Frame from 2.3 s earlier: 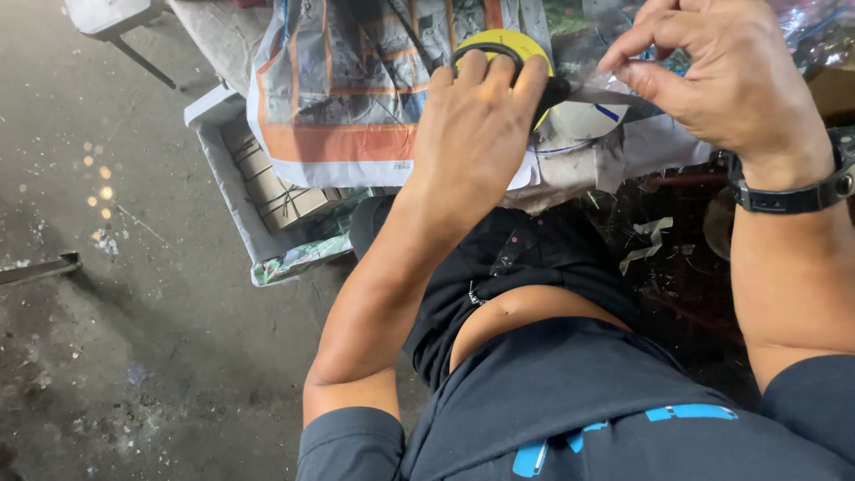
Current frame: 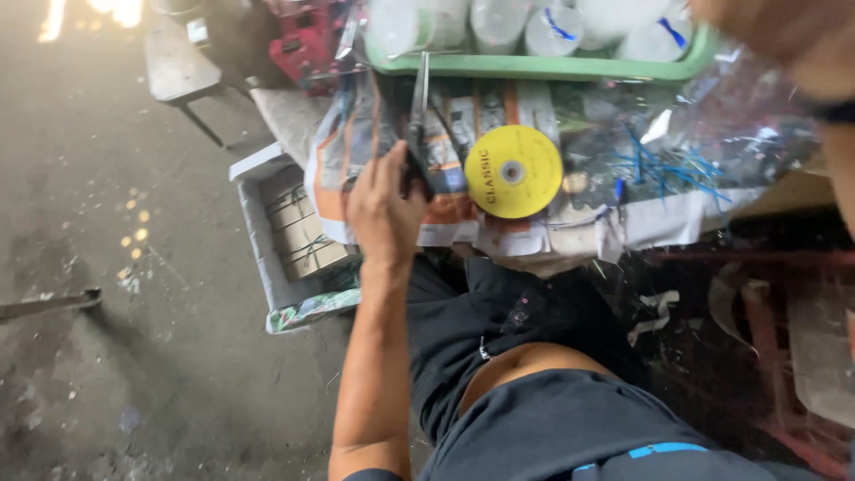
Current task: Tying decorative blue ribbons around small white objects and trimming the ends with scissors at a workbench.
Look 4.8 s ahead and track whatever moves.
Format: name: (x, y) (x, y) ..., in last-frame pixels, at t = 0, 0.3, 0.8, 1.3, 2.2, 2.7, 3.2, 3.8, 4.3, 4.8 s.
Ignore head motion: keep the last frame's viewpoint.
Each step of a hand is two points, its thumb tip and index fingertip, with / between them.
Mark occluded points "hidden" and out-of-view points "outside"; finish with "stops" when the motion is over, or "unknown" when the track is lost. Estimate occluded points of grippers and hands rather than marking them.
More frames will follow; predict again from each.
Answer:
black-handled scissors: (417, 131) (413, 165) (399, 157) stops
white candle in clear wrap: (617, 16) (608, 189) (582, 178) (594, 161) (594, 161) (594, 161) (594, 161) (594, 161) (582, 190) (582, 196)
thin blue ribbon strip: hidden hidden hidden (334, 107) (335, 114) (374, 114) (494, 216) (446, 185) (508, 166) (563, 149)
left hand: (416, 185)/(402, 144) (415, 197)/(396, 166) (407, 189)/(384, 159) (321, 122)/(315, 122) (320, 115)/(314, 124) (380, 163)/(379, 168) (399, 212)/(396, 218) (413, 175)/(443, 178) (549, 211)/(541, 175) (588, 196)/(570, 184)
right hand: (647, 14)/(649, 38) (617, 170)/(639, 187) (603, 150)/(606, 169) (663, 171)/(680, 130) (720, 171)/(715, 147) (596, 218)/(582, 197) (567, 231)/(555, 221) (644, 186)/(685, 112) (591, 229)/(609, 145) (594, 178)/(593, 177)

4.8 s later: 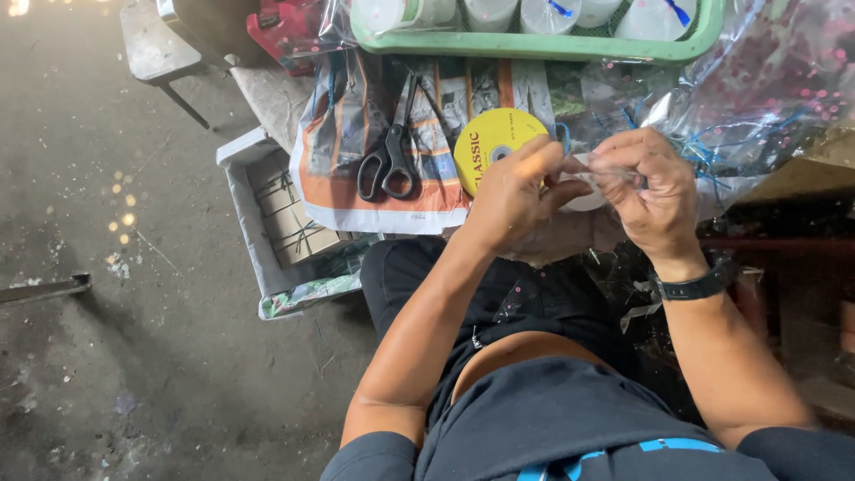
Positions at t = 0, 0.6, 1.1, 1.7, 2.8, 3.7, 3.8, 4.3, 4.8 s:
white candle in clear wrap: (583, 187) (586, 180) (583, 186) (581, 193) (568, 189) (575, 222) (579, 219) (557, 240) (589, 159)
thin blue ribbon strip: (564, 136) hidden hidden hidden (555, 153) (561, 190) (563, 190) (577, 195) (624, 167)
left hand: (588, 187)/(570, 174) (574, 182)/(557, 178) (591, 185)/(553, 181) (574, 195)/(566, 188) (564, 181)/(561, 177) (538, 195)/(534, 177) (523, 178)/(509, 188) (563, 184)/(548, 183) (595, 239)/(597, 246)
right hand: (595, 168)/(594, 167) (607, 185)/(604, 156) (599, 175)/(588, 160) (589, 176)/(590, 169) (568, 176)/(582, 177) (597, 207)/(587, 201) (604, 211)/(587, 200) (583, 236)/(574, 219) (652, 137)/(638, 142)

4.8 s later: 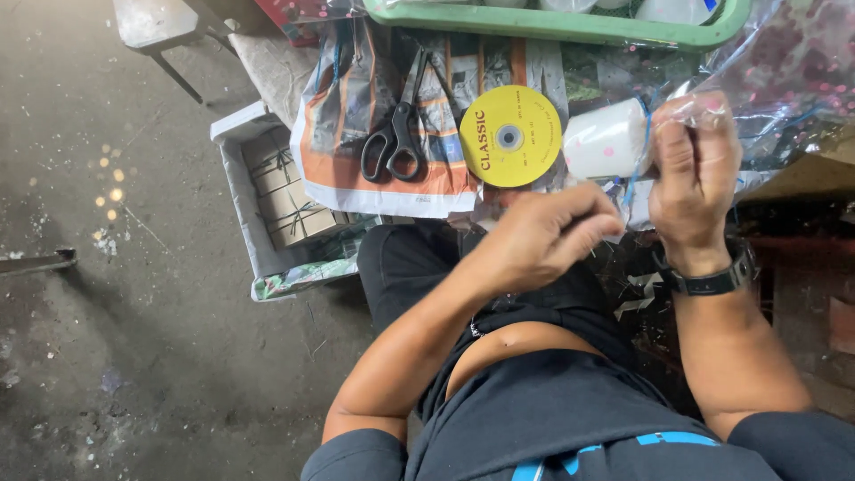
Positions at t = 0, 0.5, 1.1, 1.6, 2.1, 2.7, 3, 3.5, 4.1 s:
white candle in clear wrap: (608, 140) (591, 195) (624, 116) (606, 127) (599, 163) (598, 166) (595, 164) (603, 157) (593, 158)
thin blue ribbon strip: (644, 150) (629, 185) (670, 128) (610, 176) (599, 162) (608, 182) (604, 180) stops
left hand: (612, 224)/(612, 231) (581, 124)/(587, 126) (628, 201)/(622, 175) (579, 203)/(569, 213) (543, 154)/(547, 171) (602, 200)/(575, 207) (606, 218)/(586, 216) (597, 212)/(577, 210) (602, 180)/(604, 186)
right hand: (675, 119)/(659, 125) (654, 159)/(641, 191) (697, 123)/(683, 124) (650, 120)/(646, 123) (628, 150)/(630, 157) (618, 161)/(632, 154) (616, 147)/(624, 144) (605, 176)/(592, 168) (594, 169)/(588, 163)

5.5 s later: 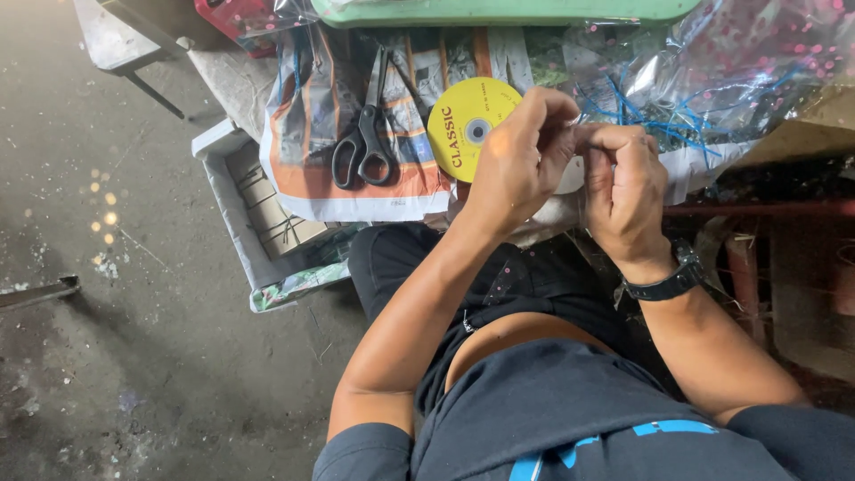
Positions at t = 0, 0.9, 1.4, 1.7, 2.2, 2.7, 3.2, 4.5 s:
thin blue ribbon strip: hidden (578, 144) (591, 170) (575, 168) (579, 157) (582, 181) hidden (595, 142)
left hand: (576, 131)/(568, 118) (575, 155)/(572, 163) (544, 138)/(511, 145) (555, 116)/(523, 116) (572, 131)/(576, 123) (588, 134)/(577, 135) (588, 168)/(591, 164) (596, 150)/(583, 167)
right hand: (599, 151)/(588, 143) (571, 161)/(586, 150) (636, 176)/(635, 189) (589, 208)/(593, 213) (636, 167)/(594, 169) (589, 200)/(583, 192) (582, 143)/(586, 149) (591, 157)/(613, 158)

